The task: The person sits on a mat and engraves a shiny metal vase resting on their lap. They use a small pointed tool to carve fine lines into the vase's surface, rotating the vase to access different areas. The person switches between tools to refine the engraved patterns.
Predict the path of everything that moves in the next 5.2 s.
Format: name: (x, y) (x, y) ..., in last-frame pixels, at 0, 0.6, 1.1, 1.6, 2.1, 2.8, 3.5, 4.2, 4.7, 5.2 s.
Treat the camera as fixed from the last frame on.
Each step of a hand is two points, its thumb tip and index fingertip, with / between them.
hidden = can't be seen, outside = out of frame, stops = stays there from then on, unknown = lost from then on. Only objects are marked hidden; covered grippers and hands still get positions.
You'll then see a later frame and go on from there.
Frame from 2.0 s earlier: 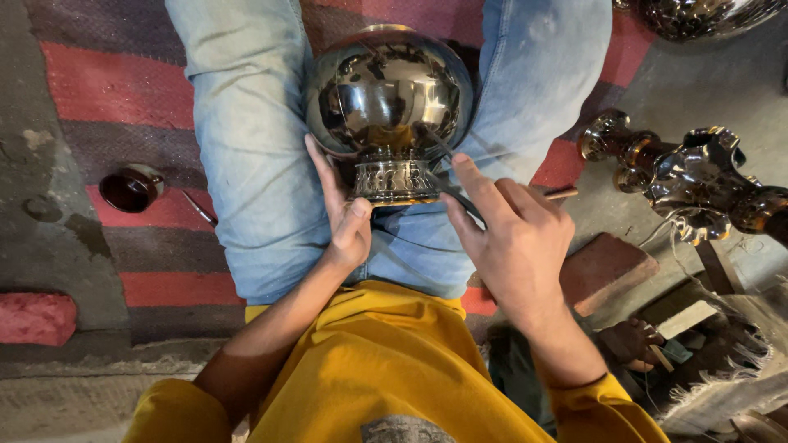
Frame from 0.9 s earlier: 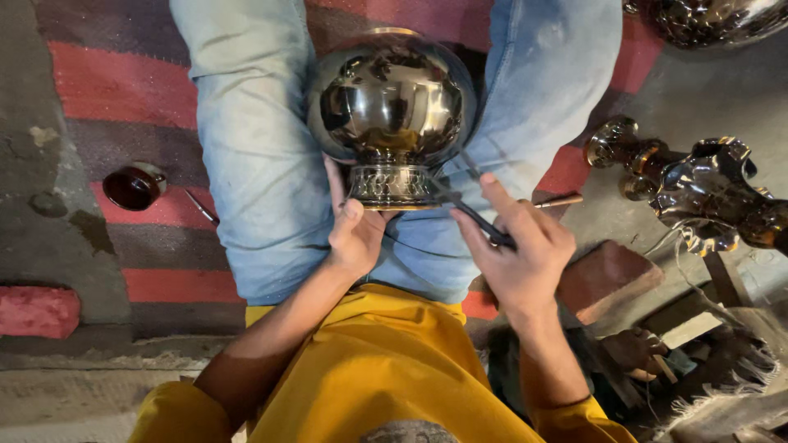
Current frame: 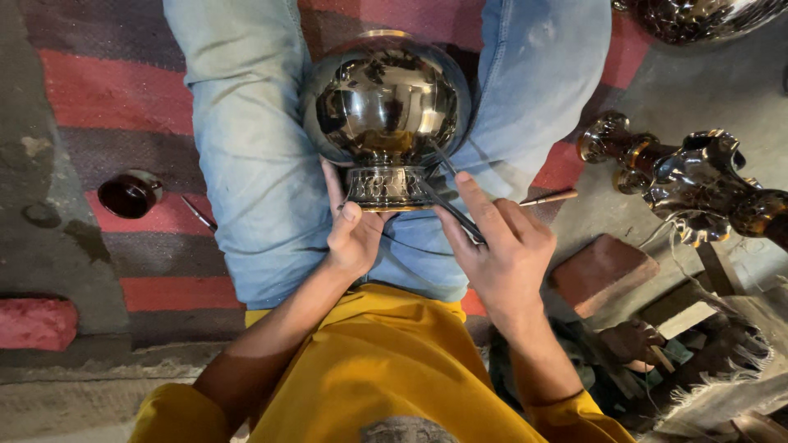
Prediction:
dark metal divider compass: (453, 199) (452, 199) (454, 193) (473, 194) (479, 209) (459, 205) (454, 207) (454, 205) (444, 202) (447, 202)
left hand: (350, 207)/(326, 149) (349, 209)/(326, 148) (347, 208)/(324, 149) (319, 188)/(379, 155) (385, 198)/(331, 166) (351, 207)/(385, 182) (351, 208)/(386, 183) (350, 207)/(386, 184) (352, 208)/(388, 181) (351, 207)/(390, 178)
right hand: (443, 212)/(467, 172) (445, 210)/(466, 171) (445, 205)/(460, 163) (450, 206)/(490, 162) (453, 224)/(492, 183) (445, 216)/(469, 178) (445, 217)/(465, 179) (446, 217)/(467, 180) (445, 215)/(456, 177) (441, 216)/(458, 172)

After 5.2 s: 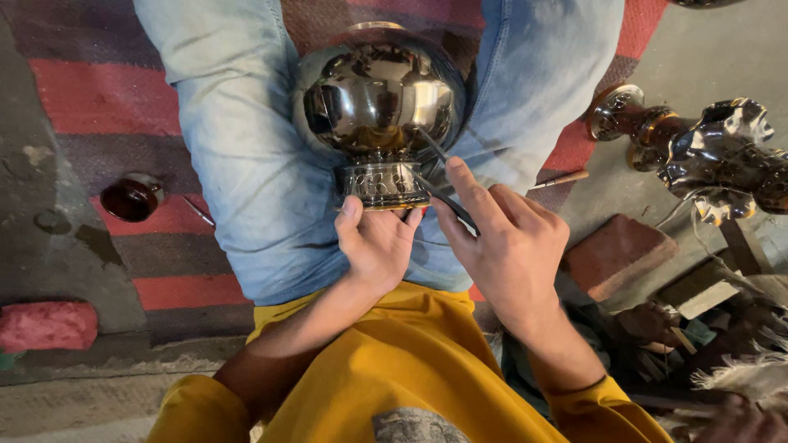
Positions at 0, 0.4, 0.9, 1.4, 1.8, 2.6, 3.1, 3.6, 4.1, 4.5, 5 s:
round shiny metal vase: (380, 108) (381, 110) (380, 111) (379, 110) (378, 111) (382, 109) (385, 114) (381, 116) (380, 111) (358, 115) (372, 109)
dark metal divider compass: (443, 190) (482, 193) (463, 195) (456, 189) (454, 189) (516, 203) (479, 201) (581, 171) (550, 180) (568, 160) (568, 160)
left hand: (348, 199)/(387, 167) (324, 199)/(408, 170) (316, 197)/(413, 175) (316, 198)/(410, 178) (313, 197)/(402, 176) (401, 194)/(352, 177) (349, 198)/(411, 177) (364, 205)/(378, 178) (387, 205)/(342, 147) (386, 210)/(343, 157) (408, 197)/(323, 145)
right hand: (439, 204)/(453, 158) (469, 205)/(498, 160) (451, 210)/(474, 165) (448, 204)/(466, 162) (443, 202)/(466, 159) (489, 212)/(534, 177) (464, 214)/(499, 174) (583, 166)/(609, 146) (561, 165)/(564, 166) (479, 101)/(518, 45) (526, 143)/(524, 127)

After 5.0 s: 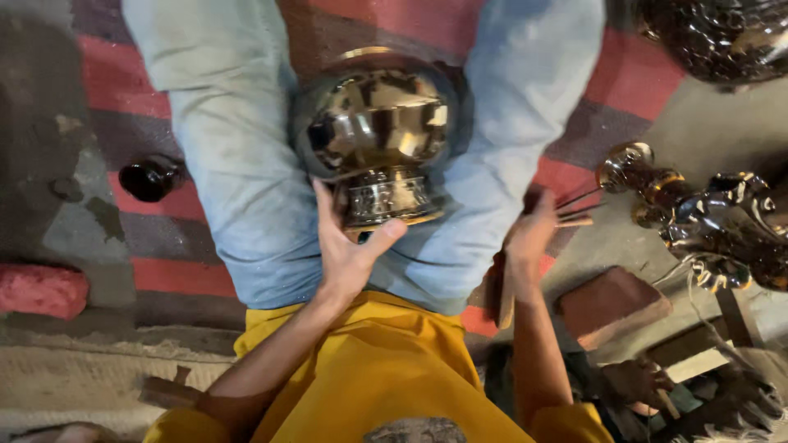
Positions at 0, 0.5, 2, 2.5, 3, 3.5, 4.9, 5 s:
engraving chisel with dark handle: hidden (604, 159) (424, 105) (429, 104) (435, 95) (430, 85) (449, 122) (452, 129)
left hand: (400, 223)/(326, 160) (416, 235)/(303, 137) (405, 242)/(318, 152) (403, 242)/(316, 151) (405, 242)/(316, 151) (404, 241)/(318, 150) (405, 247)/(315, 156) (405, 247)/(316, 157)
right hand: (527, 186)/(527, 171) (609, 150)/(641, 138) (385, 115)/(401, 103) (386, 113)/(400, 104) (389, 127)/(401, 112) (383, 134)/(385, 120) (395, 162)/(400, 151) (400, 166)/(404, 155)

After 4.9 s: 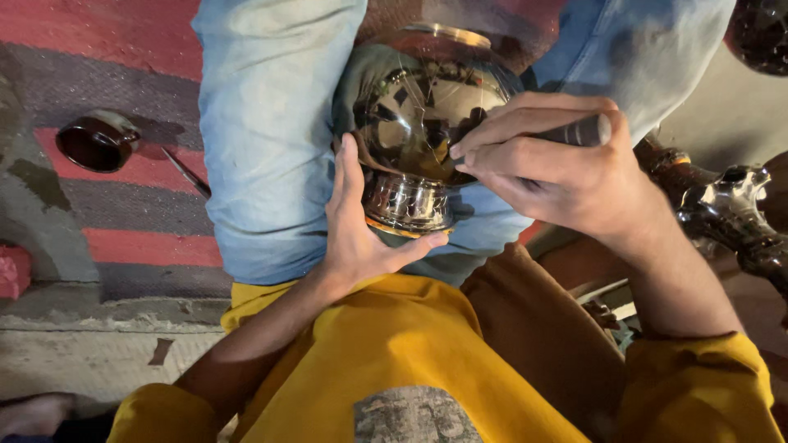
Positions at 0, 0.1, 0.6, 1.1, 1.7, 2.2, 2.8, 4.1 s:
engraving chisel with dark handle: (542, 139) (543, 146) (541, 157) (550, 141) (564, 172) (567, 165) (562, 182) (534, 208)
right hand: (464, 171)/(480, 166) (469, 175)/(484, 171) (485, 184)/(493, 179) (488, 176)/(499, 171) (527, 154)/(556, 162) (529, 139)/(555, 146) (527, 153)/(549, 165) (499, 177)/(522, 189)

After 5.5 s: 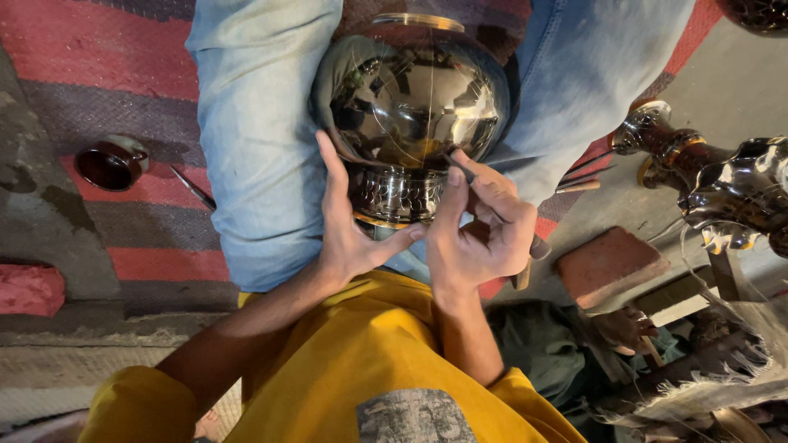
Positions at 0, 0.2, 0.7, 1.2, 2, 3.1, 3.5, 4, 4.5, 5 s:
round shiny metal vase: (411, 113) (411, 113) (410, 111) (403, 97) (402, 95) (403, 95) (405, 96) (408, 98) (409, 99) (412, 105)
engraving chisel with dark handle: (495, 203) (488, 205) (494, 192) (478, 79) (481, 62) (497, 79) (501, 83) (513, 97) (521, 112) (552, 109)
left hand: (421, 229)/(311, 132) (422, 228)/(313, 132) (427, 226)/(322, 138) (430, 225)/(324, 131) (433, 224)/(329, 126) (431, 220)/(324, 125) (431, 222)/(325, 127) (431, 225)/(326, 130) (431, 222)/(320, 127) (426, 222)/(318, 131)
right hand: (457, 172)/(481, 185) (454, 175)/(475, 190) (470, 165)/(493, 172) (421, 88)/(441, 68) (417, 81)/(431, 61) (427, 107)/(434, 95) (432, 113)/(437, 104) (442, 128)/(452, 118) (463, 142)/(476, 129) (511, 103)/(543, 111)

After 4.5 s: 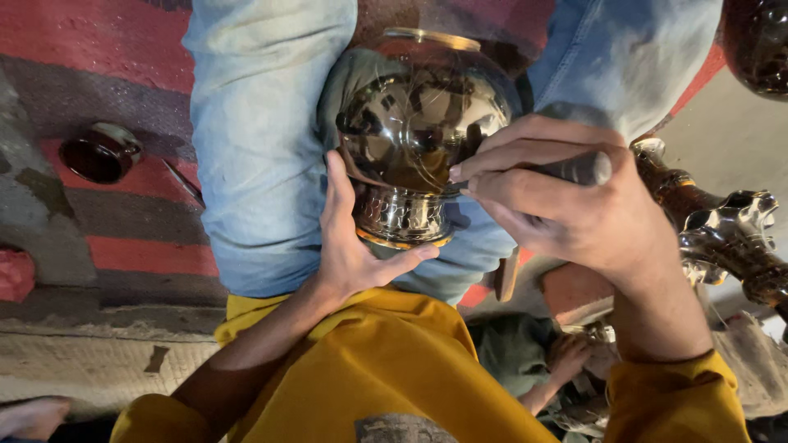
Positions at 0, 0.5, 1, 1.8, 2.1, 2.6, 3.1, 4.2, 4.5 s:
engraving chisel with dark handle: (537, 176) (561, 164) (568, 163) (549, 199) (539, 206) (523, 212) (517, 221) (543, 215) (556, 148)
left hand: (430, 252)/(328, 151) (425, 251)/(324, 151) (425, 254)/(323, 153) (426, 255)/(322, 156) (428, 253)/(325, 152) (426, 252)/(324, 151) (426, 252)/(324, 152) (409, 247)/(323, 136) (375, 229)/(325, 128)
right hand: (476, 193)/(492, 188) (522, 153)/(552, 165) (522, 142)/(550, 154) (508, 170)/(536, 183) (499, 176)/(528, 191) (491, 182)/(517, 197) (482, 191)/(508, 206) (519, 179)/(549, 193) (537, 137)/(571, 138)

